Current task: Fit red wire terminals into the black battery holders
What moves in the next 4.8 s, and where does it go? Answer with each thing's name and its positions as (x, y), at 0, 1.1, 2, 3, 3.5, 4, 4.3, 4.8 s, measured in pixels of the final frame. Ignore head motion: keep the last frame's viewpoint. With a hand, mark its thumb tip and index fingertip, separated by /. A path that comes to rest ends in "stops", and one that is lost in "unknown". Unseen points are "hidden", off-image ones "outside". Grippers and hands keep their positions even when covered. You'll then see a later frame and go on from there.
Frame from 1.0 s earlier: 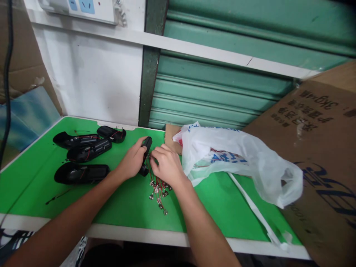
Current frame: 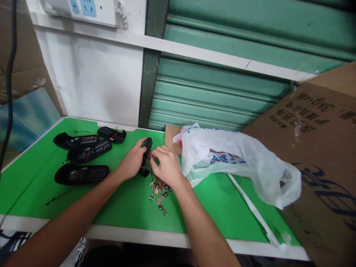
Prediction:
black battery holder with red wires: (145, 156) (145, 156) (147, 151) (147, 152) (147, 151) stops
left hand: (144, 146)/(150, 139) (145, 147)/(150, 140) (148, 143)/(150, 134) (150, 150)/(152, 136) (150, 152)/(152, 139) (149, 149)/(149, 133) stops
right hand: (152, 157)/(150, 160) (152, 157)/(150, 160) (155, 156)/(150, 151) (153, 149)/(152, 135) (152, 149)/(152, 132) (152, 150)/(153, 132) (151, 148)/(155, 132) (152, 147)/(152, 133)

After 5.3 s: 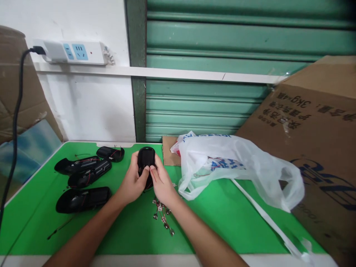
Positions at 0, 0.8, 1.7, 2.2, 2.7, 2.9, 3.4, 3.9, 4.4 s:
black battery holder with red wires: (146, 165) (146, 165) (149, 163) (150, 163) (147, 167) (142, 173) (134, 168) (138, 172) (139, 172)
left hand: (149, 165)/(147, 153) (150, 165)/(147, 153) (147, 161)/(147, 150) (144, 156)/(146, 150) (140, 153)/(143, 149) (138, 152)/(151, 159) (127, 149)/(138, 155) (131, 149)/(146, 154) (130, 150)/(143, 157)
right hand: (149, 163)/(148, 150) (150, 164)/(147, 151) (153, 162)/(153, 154) (154, 161)/(153, 151) (151, 163)/(150, 154) (143, 167)/(142, 164) (163, 166)/(165, 174) (185, 190)/(181, 189) (168, 178)/(167, 179)

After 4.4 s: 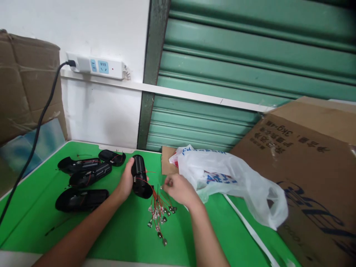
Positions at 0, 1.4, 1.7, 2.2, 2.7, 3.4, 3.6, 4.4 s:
black battery holder with red wires: (140, 177) (148, 178) (148, 178) (151, 176) (151, 176) (151, 175) (150, 175) (151, 168)
left hand: (134, 155)/(145, 163) (146, 164)/(150, 158) (149, 174)/(153, 161) (152, 171)/(155, 159) (152, 171)/(153, 156) (148, 171)/(154, 160) (148, 176)/(154, 161) (153, 184)/(155, 157)
right hand: (166, 186)/(165, 187) (153, 170)/(154, 169) (155, 170)/(155, 169) (156, 168)/(156, 165) (156, 166)/(156, 162) (157, 166)/(157, 164) (157, 166)/(157, 165) (158, 167)/(160, 166)

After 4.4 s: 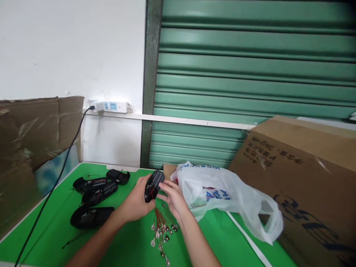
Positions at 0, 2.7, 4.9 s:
black battery holder with red wires: (92, 217) (92, 217) (144, 181)
right hand: (159, 183)/(161, 184) (159, 184)/(152, 186) (153, 189)/(151, 188)

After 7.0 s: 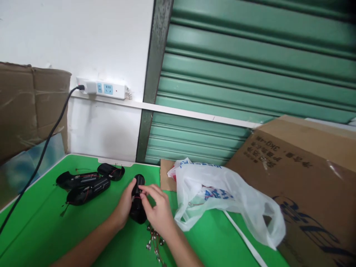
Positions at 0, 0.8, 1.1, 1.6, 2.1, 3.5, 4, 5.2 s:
left hand: (139, 177)/(142, 186) (144, 180)/(145, 191) stops
right hand: (143, 193)/(136, 189) (145, 199)/(138, 190) (146, 199)/(139, 190) (147, 197)/(140, 188) (147, 197)/(142, 191) (147, 198)/(139, 196) (145, 198)/(136, 197) (143, 195)/(142, 197)

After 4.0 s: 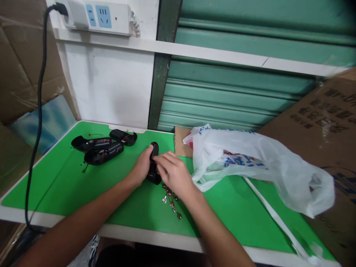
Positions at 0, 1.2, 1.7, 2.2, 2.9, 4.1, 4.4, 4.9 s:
black battery holder with red wires: (154, 163) (152, 162) (152, 162) (154, 162) (159, 158) (161, 156) stops
left hand: (153, 145)/(156, 154) (152, 143)/(152, 152) (151, 144)/(153, 153) (153, 144)/(155, 154) (157, 146)/(160, 142) (164, 153)/(161, 142) stops
right hand: (158, 162)/(149, 160) (156, 159)/(155, 161) (158, 161)/(155, 164) (157, 161)/(154, 165) (161, 153)/(163, 140) (163, 153)/(167, 134) stops

